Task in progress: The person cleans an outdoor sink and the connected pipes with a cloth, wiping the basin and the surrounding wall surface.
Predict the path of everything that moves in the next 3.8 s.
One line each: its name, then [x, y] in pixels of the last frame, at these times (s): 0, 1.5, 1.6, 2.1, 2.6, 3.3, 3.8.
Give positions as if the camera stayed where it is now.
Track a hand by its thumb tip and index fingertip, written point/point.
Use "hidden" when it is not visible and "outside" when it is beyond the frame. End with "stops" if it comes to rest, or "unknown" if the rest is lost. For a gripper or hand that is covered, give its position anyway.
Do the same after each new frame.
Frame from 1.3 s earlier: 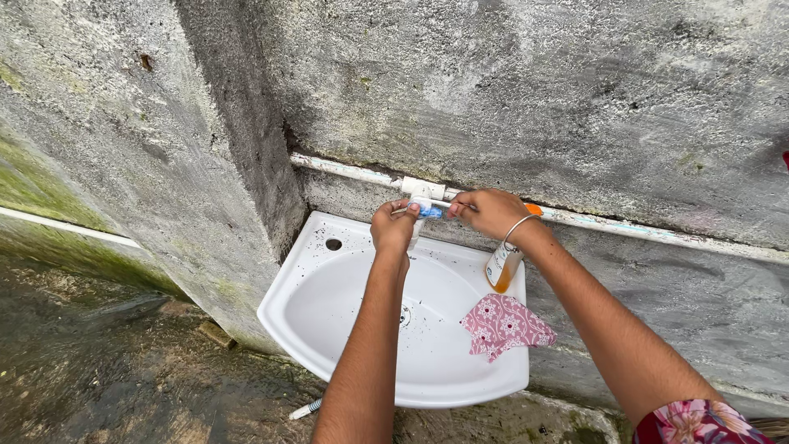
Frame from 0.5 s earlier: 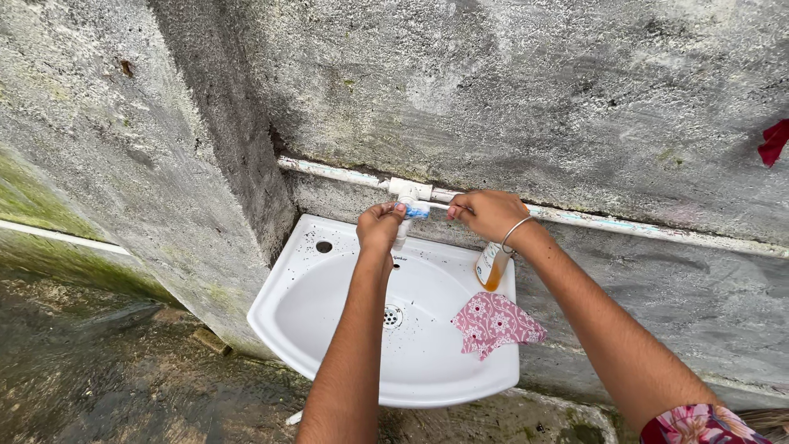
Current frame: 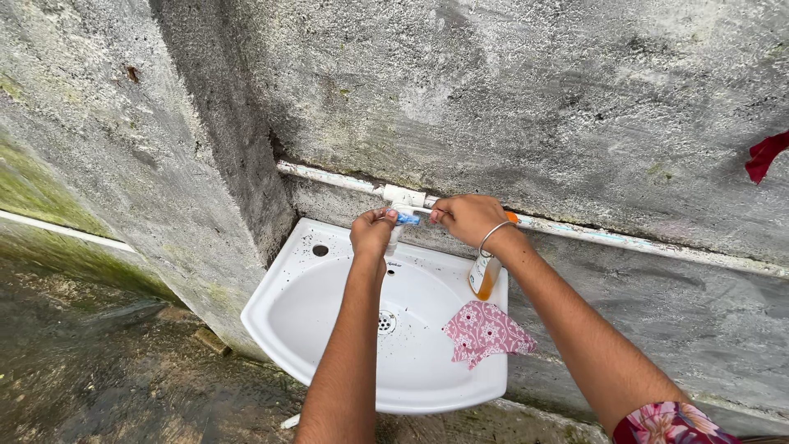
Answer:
pink and white toothbrush: [428, 212] [412, 228] [411, 237] [414, 234] [425, 229] [429, 215] [419, 206]
right hand: [436, 215]/[435, 224] [407, 249]/[415, 222] [405, 263]/[416, 232] [410, 254]/[420, 230] [426, 246]/[428, 218] [437, 237]/[429, 210] [426, 211]/[418, 201]

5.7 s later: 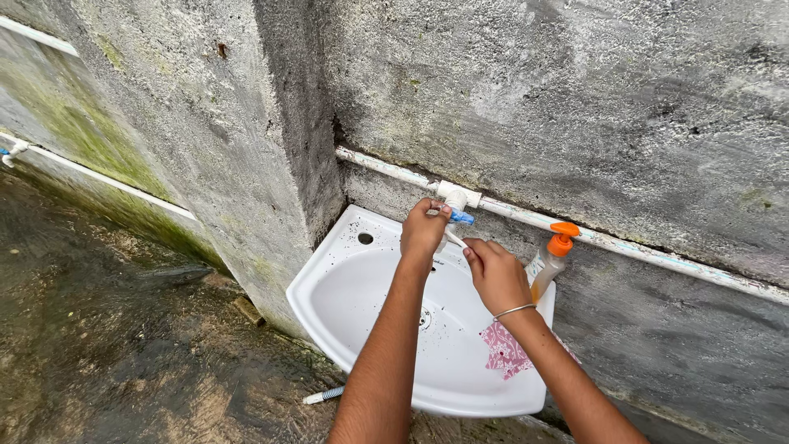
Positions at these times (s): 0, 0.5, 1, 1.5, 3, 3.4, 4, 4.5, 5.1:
pink and white toothbrush: [460, 243] [462, 225] [454, 232] [428, 228] [430, 225] [427, 231] [433, 224] [434, 215] [431, 225]
left hand: [450, 209]/[445, 213] [414, 222]/[414, 231] [429, 226]/[432, 239] [431, 233]/[423, 220] [430, 224]/[435, 223] [424, 231]/[428, 227] [433, 232]/[436, 211] [432, 226]/[435, 201] [427, 236]/[428, 210]
right hand: [466, 253]/[464, 246] [470, 236]/[473, 233] [453, 242]/[463, 233] [461, 224]/[459, 209] stops

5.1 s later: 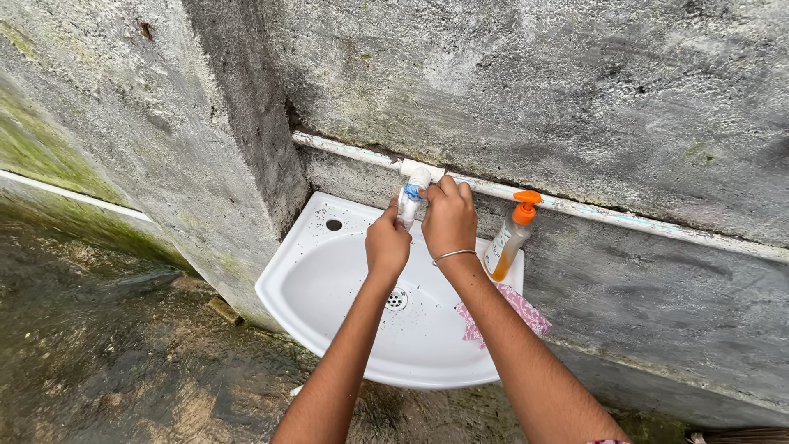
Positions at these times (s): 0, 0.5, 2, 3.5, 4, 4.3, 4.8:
pink and white toothbrush: [399, 210] [402, 212] [406, 222] [427, 230] [443, 216] [448, 210] [441, 222]
left hand: [396, 221]/[395, 195] [403, 219]/[405, 197] [395, 249]/[401, 217] [404, 216]/[413, 181] stops
right hand: [433, 203]/[423, 195] [433, 201]/[423, 195] [432, 207]/[424, 191] [430, 229]/[426, 228] [441, 210]/[437, 228] [441, 205]/[438, 218] [442, 218]/[441, 230]

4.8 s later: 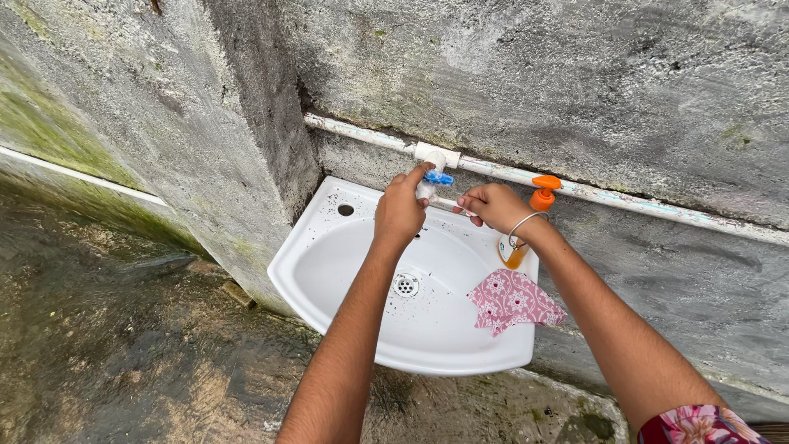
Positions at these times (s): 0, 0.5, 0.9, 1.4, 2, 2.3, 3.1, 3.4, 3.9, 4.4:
pink and white toothbrush: [457, 206] [448, 209] [442, 214] [445, 229] [396, 222] [394, 222] [404, 231] [404, 233] [396, 233] [415, 222]
left hand: [422, 201]/[431, 164] [409, 203]/[429, 165] [416, 200]/[430, 166] [415, 193]/[429, 156] [406, 197]/[398, 194] [401, 205]/[400, 191] [405, 209]/[408, 206] [405, 212]/[410, 207] [400, 209]/[402, 205] [418, 187]/[422, 188]
right hand: [459, 202]/[457, 215] [451, 209]/[455, 214] [443, 221]/[452, 229] [442, 242]/[430, 211] [427, 188]/[441, 180] [419, 182]/[437, 170] [446, 203]/[421, 172] [444, 204]/[423, 170] [401, 180]/[432, 178] [420, 221]/[431, 208]

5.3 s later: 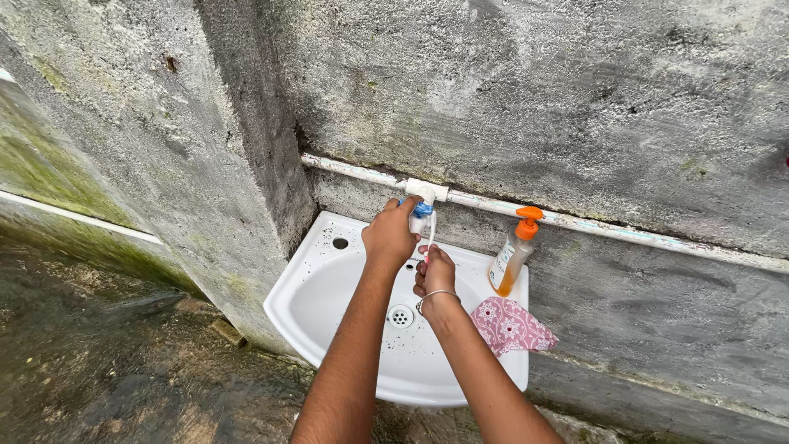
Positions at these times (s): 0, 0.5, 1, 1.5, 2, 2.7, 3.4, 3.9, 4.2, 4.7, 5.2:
right hand: [432, 247]/[420, 252] [433, 247]/[422, 257] [430, 234]/[421, 246] [431, 245]/[423, 255] [429, 252]/[417, 261] [427, 246]/[417, 260] [426, 242]/[417, 257] [424, 250]/[415, 265] [424, 250]/[414, 265] [424, 250]/[415, 266] [423, 257]/[415, 272]

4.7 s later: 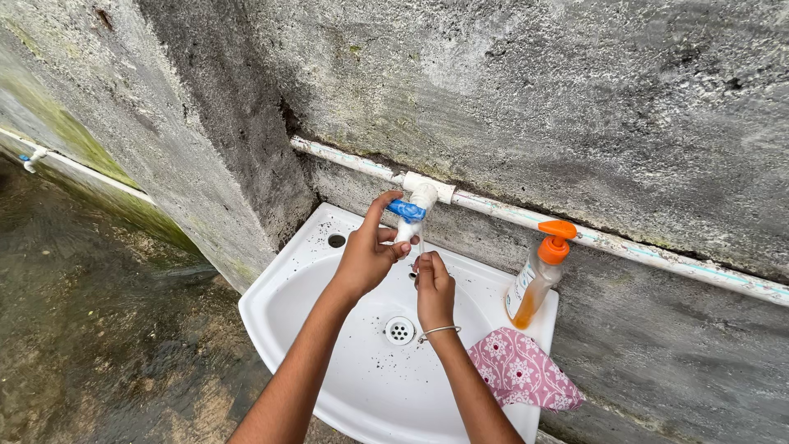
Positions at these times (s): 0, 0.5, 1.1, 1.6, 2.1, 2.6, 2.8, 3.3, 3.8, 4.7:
pink and white toothbrush: [422, 249] [421, 261] [438, 228] [435, 241] [436, 231] [415, 263] [360, 244] [379, 266] [382, 265] [388, 266]
left hand: [410, 248]/[397, 196] [413, 252]/[401, 199] [409, 250]/[396, 198] [403, 263]/[394, 195] [385, 250]/[402, 201] [394, 251]/[393, 249] [371, 239]/[388, 251] [378, 241]/[390, 240] [387, 239]/[396, 239] [394, 240]/[399, 242]
right hand: [426, 256]/[415, 274] [420, 266]/[407, 284] [434, 233]/[424, 252] [438, 246]/[437, 253] [433, 241]/[431, 249] [413, 274]/[430, 274] [364, 279]/[374, 273] [422, 212]/[414, 204] [420, 209]/[416, 200] [373, 226]/[429, 235]

